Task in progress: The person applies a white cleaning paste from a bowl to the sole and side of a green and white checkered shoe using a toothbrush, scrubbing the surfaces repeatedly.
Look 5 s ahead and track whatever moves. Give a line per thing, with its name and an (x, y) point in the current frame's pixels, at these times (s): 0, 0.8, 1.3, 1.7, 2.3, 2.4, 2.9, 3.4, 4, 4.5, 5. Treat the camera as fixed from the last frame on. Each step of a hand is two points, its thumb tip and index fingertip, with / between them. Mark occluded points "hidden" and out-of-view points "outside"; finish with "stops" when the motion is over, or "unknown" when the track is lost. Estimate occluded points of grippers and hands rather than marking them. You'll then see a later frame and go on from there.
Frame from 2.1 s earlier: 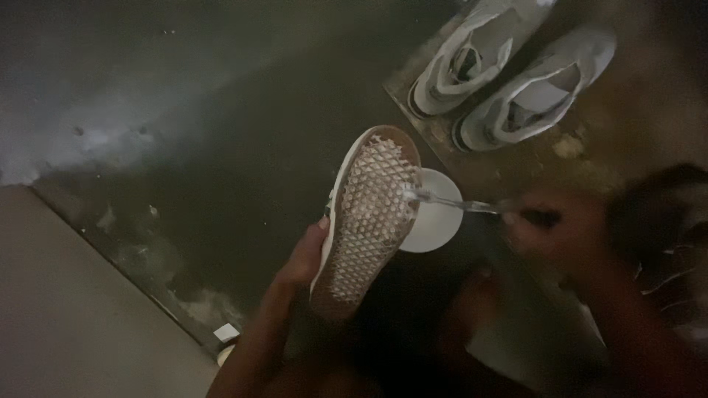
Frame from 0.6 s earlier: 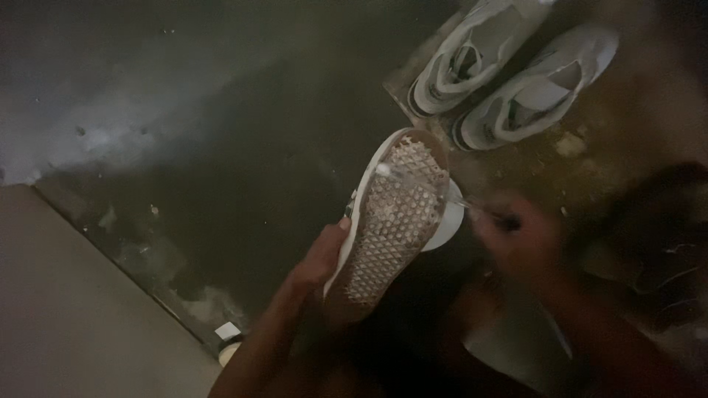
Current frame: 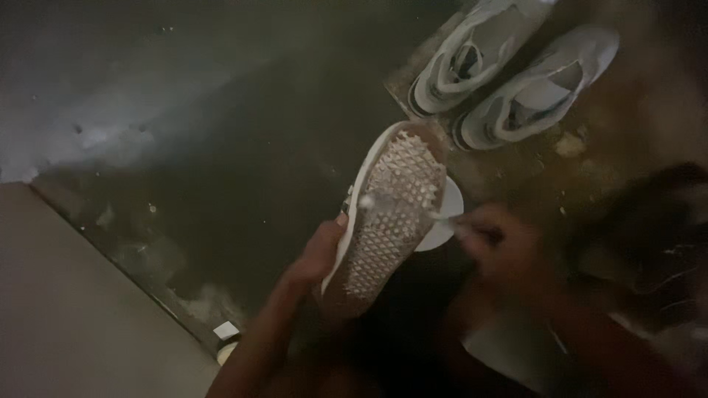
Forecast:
checkered sneaker with brown sole: (386, 217) (390, 217) (392, 218) (391, 218) (384, 210) (377, 205) (385, 213) (390, 213) (391, 214) (389, 208) (381, 203)
clear-handled toothbrush: (434, 218) (446, 206) (447, 200) (439, 203) (456, 197) (446, 220) (439, 211) (435, 229) (435, 232) (428, 235) (434, 244)
left hand: (348, 213)/(346, 221) (354, 210)/(378, 230) (362, 206)/(379, 220) (356, 199)/(355, 207) (352, 195)/(351, 204) (348, 188)/(347, 198) (350, 201)/(350, 207) (358, 199)/(370, 212) (364, 207)/(377, 228) (352, 193)/(351, 204) (341, 199)/(349, 203)
right hand: (465, 221)/(466, 223) (466, 214)/(470, 203) (474, 213)/(472, 207) (458, 215)/(467, 212) (487, 214)/(486, 204) (470, 221)/(472, 207) (468, 220)/(470, 214) (459, 233)/(459, 224) (464, 240)/(460, 234) (452, 242)/(446, 231) (462, 249)/(464, 235)

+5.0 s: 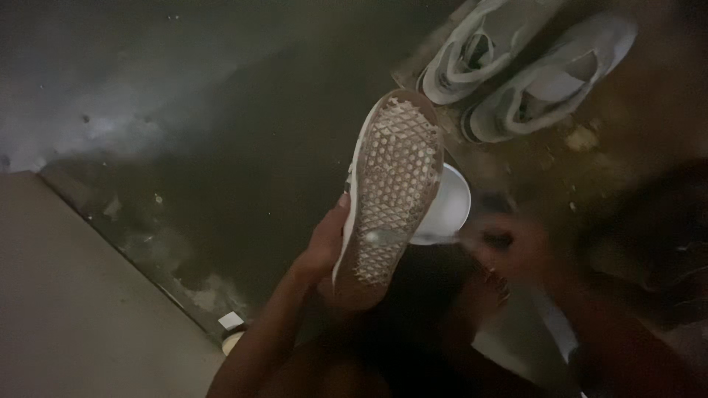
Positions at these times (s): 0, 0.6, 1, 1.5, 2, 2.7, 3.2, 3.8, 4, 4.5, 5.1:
checkered sneaker with brown sole: (387, 196) (373, 189) (374, 188) (373, 191) (366, 186) (375, 197) (378, 199) (372, 194) (372, 197) (394, 210) (397, 212)
clear-handled toothbrush: (440, 238) (458, 226) (476, 200) (483, 197) (456, 233) (491, 180) (492, 179) (481, 196) (475, 203) (481, 191) (473, 175)
left hand: (347, 191)/(355, 196) (330, 195)/(338, 197) (330, 194)/(347, 194) (330, 198)/(353, 197) (327, 189)/(357, 193) (335, 198)/(365, 203) (339, 203)/(370, 205) (332, 194)/(360, 204) (332, 202)/(360, 209) (350, 213)/(373, 231) (368, 197)/(382, 218)
right hand: (468, 243)/(471, 230) (484, 233)/(489, 228) (506, 219)/(507, 209) (514, 213)/(518, 213) (486, 245)/(487, 232) (522, 192)/(526, 191) (523, 199)/(525, 197) (508, 216)/(510, 206) (505, 220)/(507, 221) (506, 211)/(507, 202) (500, 193)/(507, 189)

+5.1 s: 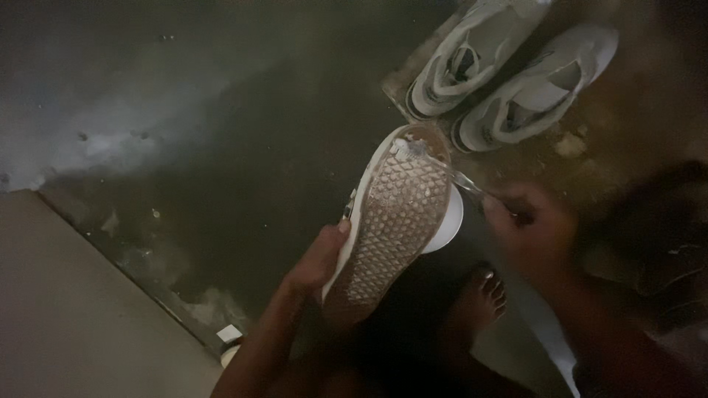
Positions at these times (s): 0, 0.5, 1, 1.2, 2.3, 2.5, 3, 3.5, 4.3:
clear-handled toothbrush: (462, 182) (477, 183) (472, 192) (486, 179) (450, 214) (461, 194) (489, 173) (492, 183) (483, 179)
left hand: (360, 208)/(375, 227) (345, 221)/(372, 230) (344, 228)/(376, 230) (348, 225)/(379, 237) (353, 226)/(373, 248) (359, 221)/(382, 243) (355, 230)/(382, 240) (351, 229)/(382, 239) (356, 231)/(378, 250)
right hand: (490, 200)/(497, 196) (507, 202)/(515, 202) (496, 207)/(496, 202) (508, 205)/(515, 203) (478, 223)/(487, 219) (493, 207)/(499, 209) (516, 191)/(517, 190) (519, 203)/(520, 198) (508, 198)/(514, 187)

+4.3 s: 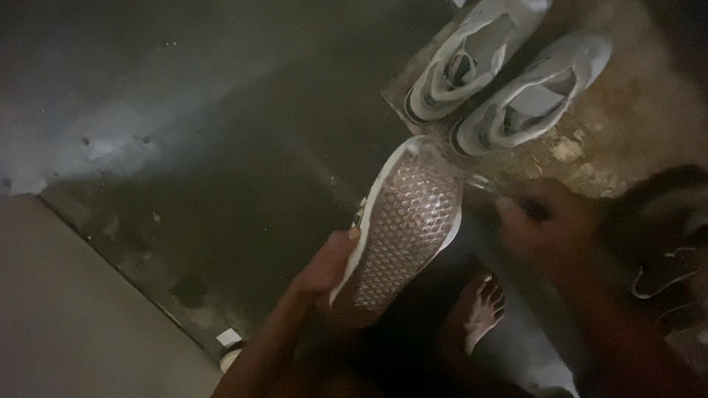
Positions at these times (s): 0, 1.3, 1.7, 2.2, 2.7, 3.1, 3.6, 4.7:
checkered sneaker with brown sole: (398, 229) (390, 237) (381, 231) (386, 234) (389, 235) (397, 235) (379, 222) (375, 179)
clear-handled toothbrush: (480, 182) (499, 182) (492, 198) (492, 187) (495, 183) (478, 197) (480, 200) (427, 235)
left hand: (355, 234)/(377, 253) (349, 235)/(376, 246) (340, 231)/(366, 241) (346, 234)/(376, 243) (346, 234)/(375, 245) (356, 238)/(375, 252) (339, 219)/(338, 224) (337, 181)/(348, 191)
right hand: (505, 201)/(511, 191) (532, 190)/(532, 192) (524, 211)/(524, 211) (520, 205)/(519, 199) (520, 203)/(526, 197) (501, 210)/(507, 208) (509, 219)/(514, 207) (452, 239)/(453, 231)

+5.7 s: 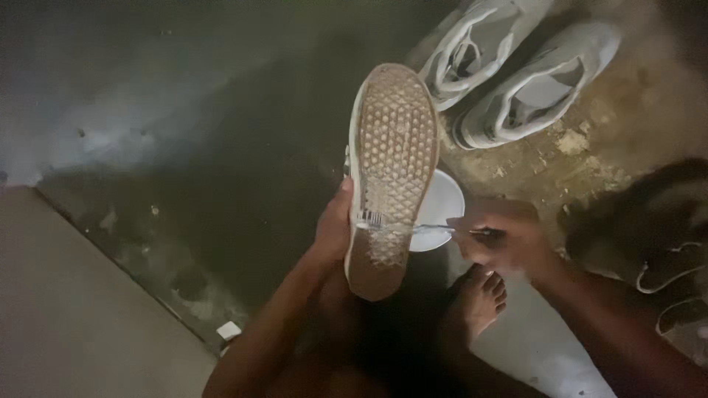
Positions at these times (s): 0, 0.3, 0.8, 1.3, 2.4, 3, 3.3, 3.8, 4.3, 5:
checkered sneaker with brown sole: (388, 180) (394, 178) (370, 165) (353, 160) (327, 147) (368, 163) (382, 167) (379, 165) (371, 162) (359, 151)
clear-handled toothbrush: (431, 228) (442, 201) (450, 223) (439, 236) (470, 228) (432, 230) (436, 202) (439, 202) (426, 230) (431, 219)
left hand: (351, 176)/(359, 179) (366, 171)/(363, 178) (339, 157)/(341, 170) (318, 160)/(338, 172) (307, 158)/(329, 162) (345, 158)/(369, 169) (351, 179)/(379, 184) (357, 171)/(372, 174) (346, 157)/(365, 169) (340, 154)/(346, 160)
right hand: (460, 233)/(463, 218) (477, 201)/(476, 205) (489, 231)/(491, 210) (464, 245)/(470, 242) (494, 231)/(486, 227) (454, 236)/(454, 228) (457, 223)/(451, 214) (468, 211)/(468, 199) (448, 230)/(446, 222) (458, 224)/(456, 221)

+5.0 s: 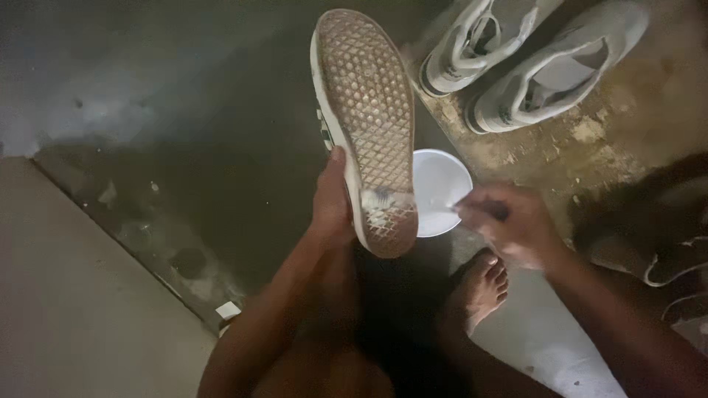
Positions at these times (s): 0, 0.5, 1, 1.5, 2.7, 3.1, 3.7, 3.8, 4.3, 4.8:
checkered sneaker with brown sole: (367, 134) (372, 136) (369, 138) (373, 135) (384, 109) (384, 121) (364, 76) (371, 75) (367, 67) (339, 75)
clear-handled toothbrush: (438, 207) (439, 206) (446, 195) (437, 208) (486, 121) (475, 141) (455, 175) (453, 166) (470, 157) (467, 158)
left hand: (348, 134)/(353, 143) (348, 140)/(364, 143) (347, 132)/(351, 147) (349, 126)/(363, 133) (287, 122)/(327, 104) (286, 134)/(322, 115) (313, 85)/(357, 78) (322, 93)/(364, 87) (324, 81)/(366, 68) (307, 91)/(345, 69)
right hand: (466, 213)/(464, 209) (468, 217)/(465, 211) (473, 209)/(478, 201) (462, 217)/(459, 202) (521, 122)/(509, 106) unknown

